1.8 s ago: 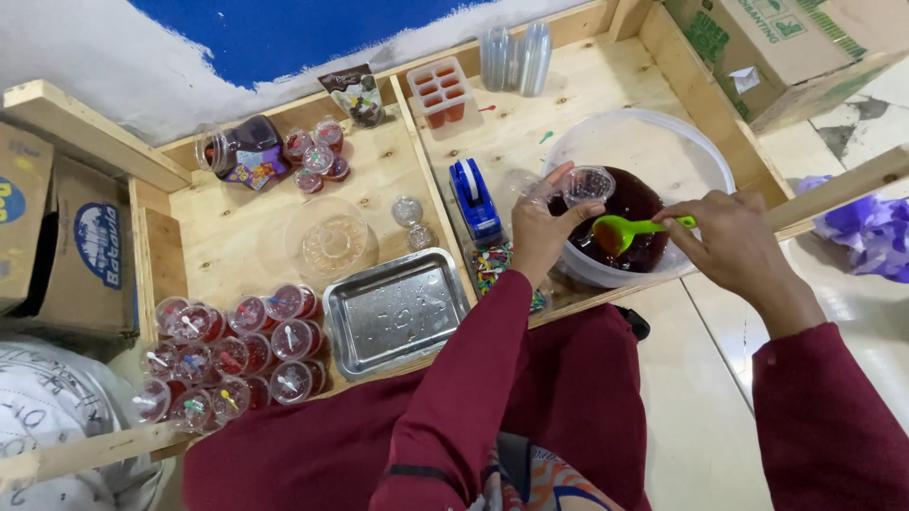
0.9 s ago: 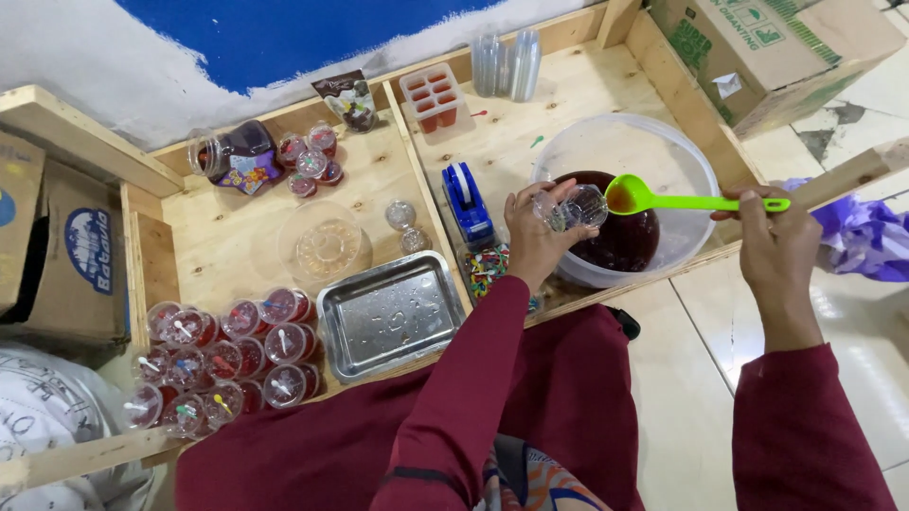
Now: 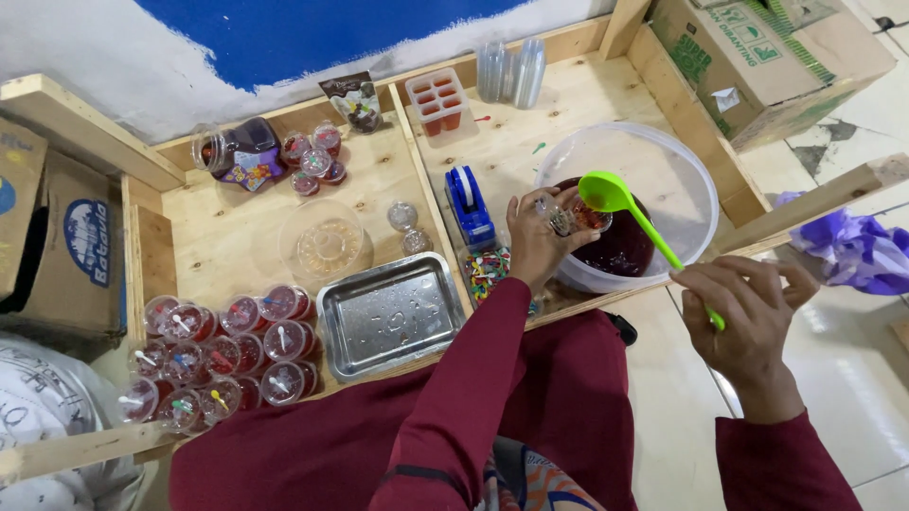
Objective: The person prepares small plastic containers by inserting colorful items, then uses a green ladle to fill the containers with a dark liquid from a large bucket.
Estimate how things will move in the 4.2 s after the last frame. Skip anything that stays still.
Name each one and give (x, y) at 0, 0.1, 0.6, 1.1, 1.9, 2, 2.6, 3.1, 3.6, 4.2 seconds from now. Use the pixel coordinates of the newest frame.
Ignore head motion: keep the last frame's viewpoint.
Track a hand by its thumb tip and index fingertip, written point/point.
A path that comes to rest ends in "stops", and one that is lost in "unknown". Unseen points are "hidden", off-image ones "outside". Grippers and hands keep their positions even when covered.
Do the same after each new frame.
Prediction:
green plastic ladle: (638, 221) (639, 221) (642, 210) (678, 210) (650, 217) (645, 220) (649, 215) (662, 219) (681, 208) (643, 218)
right hand: (690, 282)/(679, 279) (686, 287)/(676, 287) (656, 216)/(657, 214) (752, 204)/(730, 203) (711, 258)/(693, 259) (698, 264)/(685, 272) (676, 228)/(674, 226) (712, 214)/(699, 217) (771, 240)/(745, 235) (677, 292)/(673, 289)

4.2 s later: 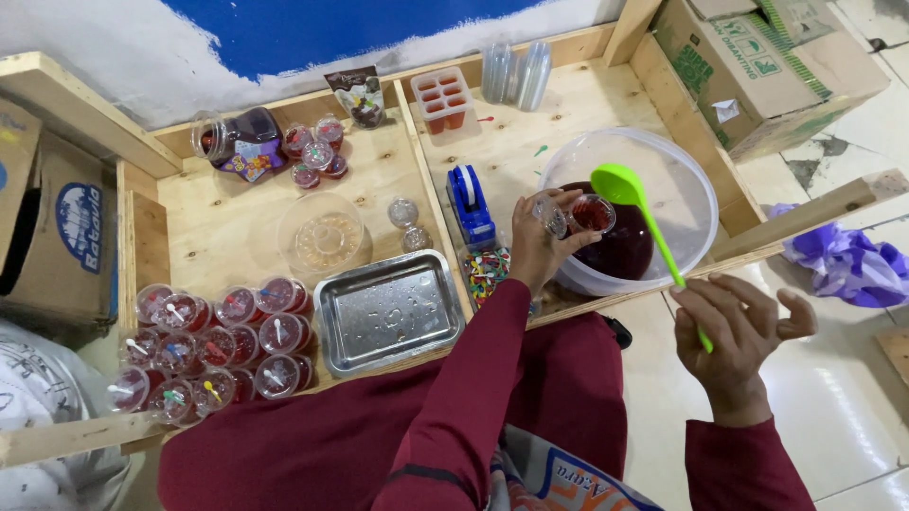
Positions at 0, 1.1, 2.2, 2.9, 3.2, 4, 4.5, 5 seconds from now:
small clear plastic cup with hinged lid: (591, 214) (590, 215) (589, 216) (589, 215) (590, 216) (591, 217) (583, 209) (418, 256)
green plastic ladle: (649, 227) (686, 218) (663, 213) (676, 225) (699, 214) (647, 230) (713, 239) (526, 295)
left hand: (597, 238)/(579, 196) (598, 236)/(581, 195) (598, 238)/(581, 197) (598, 237)/(581, 196) (599, 237)/(581, 196) (598, 240)/(582, 198) (594, 232)/(574, 189) (431, 273)/(404, 236)
right hand: (681, 301)/(677, 298) (764, 233)/(736, 232) (698, 249)/(695, 251) (746, 234)/(727, 233) (788, 245)/(760, 237) (681, 307)/(677, 299) (791, 297)/(773, 285) (605, 319)/(594, 312)

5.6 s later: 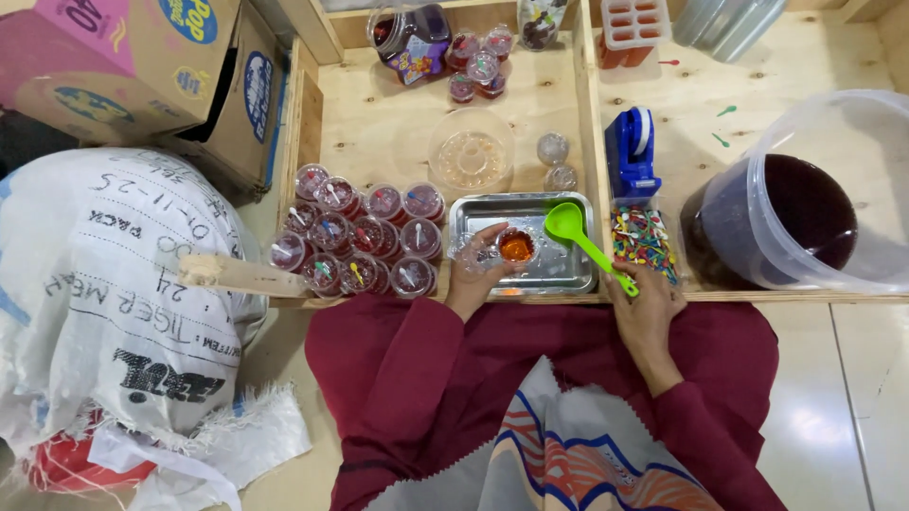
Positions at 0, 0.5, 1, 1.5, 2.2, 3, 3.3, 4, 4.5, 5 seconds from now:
small clear plastic cup with hinged lid: (514, 247) (522, 254) (526, 252) (524, 254) (523, 260) stops
green plastic ladle: (585, 244) (556, 219) stops
left hand: (516, 267)/(499, 224) (530, 273)/(518, 230) (528, 272)/(518, 225) (497, 244)/(498, 237) (517, 263)/(513, 251) (516, 263)/(513, 251) (516, 263)/(513, 252) (524, 264)/(517, 250) stops
right hand: (609, 279)/(617, 267) (558, 246)/(549, 235) (543, 247)/(543, 239) (539, 253)/(537, 246) (534, 245)/(534, 247) (534, 255)/(537, 253) stops

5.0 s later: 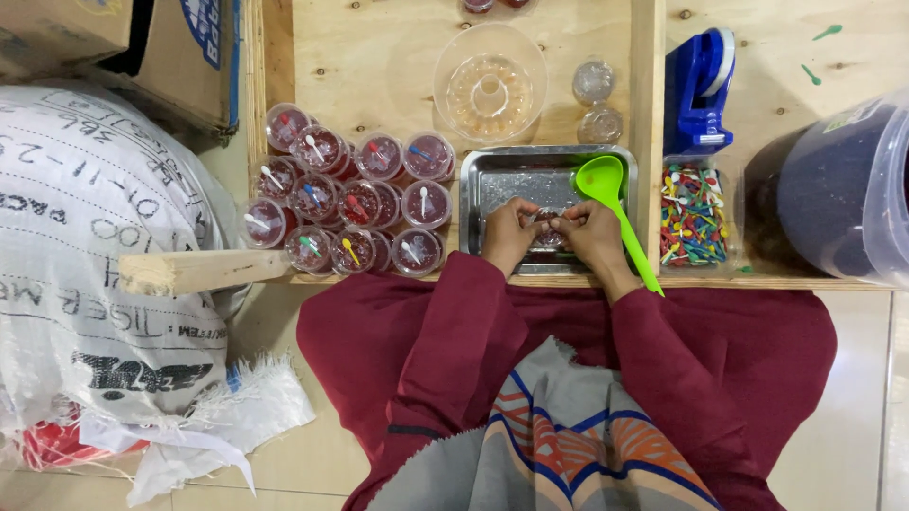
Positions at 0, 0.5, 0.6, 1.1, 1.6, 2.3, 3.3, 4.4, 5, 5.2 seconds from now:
tiny blue plastic spoon: hidden hidden hidden hidden hidden hidden (715, 207) (547, 228) stops
left hand: (548, 228)/(536, 215) (542, 215)/(537, 205) (541, 211)/(537, 204) (544, 223)/(539, 207) (545, 222)/(539, 206) (661, 224)/(667, 198) (713, 222)/(715, 197) (522, 238)/(532, 218) stops
right hand: (555, 222)/(567, 218) (559, 217)/(569, 210) (564, 217)/(572, 201) (560, 246)/(550, 224) (554, 240)/(551, 229) (712, 226)/(713, 218) (719, 207)/(725, 199) (552, 235)/(558, 237) (551, 231)/(558, 235) (556, 228)/(560, 230)

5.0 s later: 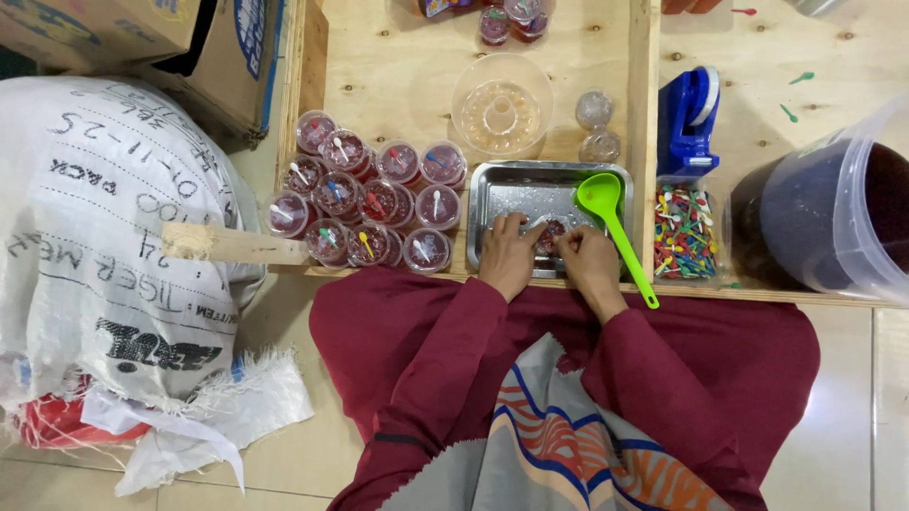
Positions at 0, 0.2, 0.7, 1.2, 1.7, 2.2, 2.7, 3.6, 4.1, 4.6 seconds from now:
strip of clear tape: hidden hidden hidden hidden hidden (701, 162) (691, 168) (688, 184) (602, 223) (561, 234)
left hand: (532, 244)/(544, 229) (533, 246)/(543, 229) (536, 246)/(544, 223) (612, 221)/(619, 191) (674, 206)/(692, 165) (677, 202)/(689, 164) (677, 183)/(703, 162) (685, 196)/(685, 182) (600, 230)/(598, 224) (554, 235)/(548, 229)
right hand: (559, 240)/(564, 246) (563, 238)/(566, 241) (572, 239)/(574, 237) (709, 184)/(716, 174) (698, 156)/(708, 154) (708, 157)/(704, 165) (692, 171)/(684, 178) (698, 187)/(691, 190) (612, 229)/(608, 225) (571, 234)/(571, 233)

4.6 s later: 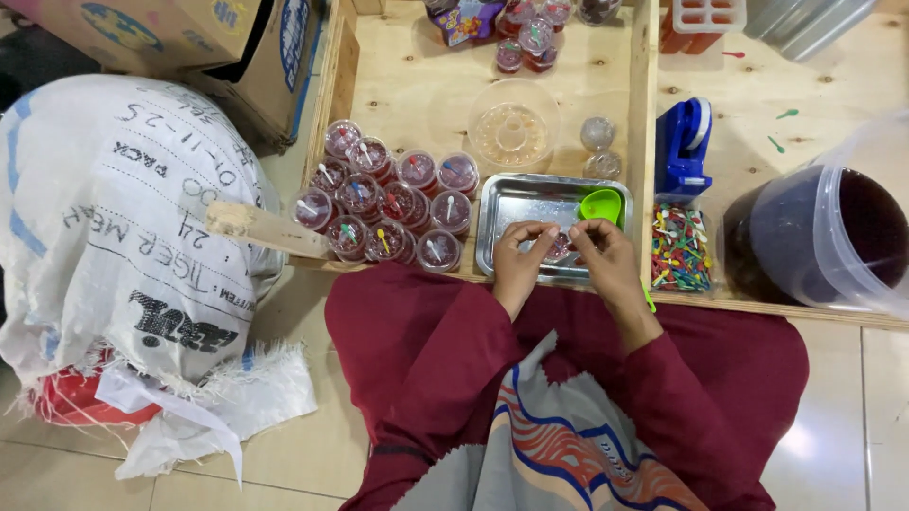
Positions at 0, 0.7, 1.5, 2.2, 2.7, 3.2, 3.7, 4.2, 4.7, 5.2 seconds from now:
small clear plastic cup with hinged lid: (560, 247) (554, 247) (551, 245) (554, 247) (551, 248) (551, 236) (461, 169) (413, 166) (401, 165) (387, 164)
tiny blue plastic spoon: (553, 234) (549, 237) (546, 234) (550, 235) (544, 235) (545, 226) (458, 160) (409, 157) (395, 159) (381, 158)
left hand: (557, 230)/(552, 226) (545, 245)/(542, 223) (552, 247)/(546, 230) (549, 242)/(549, 227) (547, 246)/(544, 229) (542, 232)/(539, 212) (401, 183)/(381, 153) (397, 196)/(376, 169) (404, 196)/(379, 169) (390, 182)/(376, 158)
right hand: (574, 230)/(574, 230) (562, 238)/(567, 239) (559, 239)/(568, 233) (557, 242)/(562, 237) (551, 243)/(558, 236) (558, 225)/(559, 220) (471, 158)/(476, 153) (419, 154)/(427, 149) (401, 162)/(408, 156) (428, 159)/(427, 151)

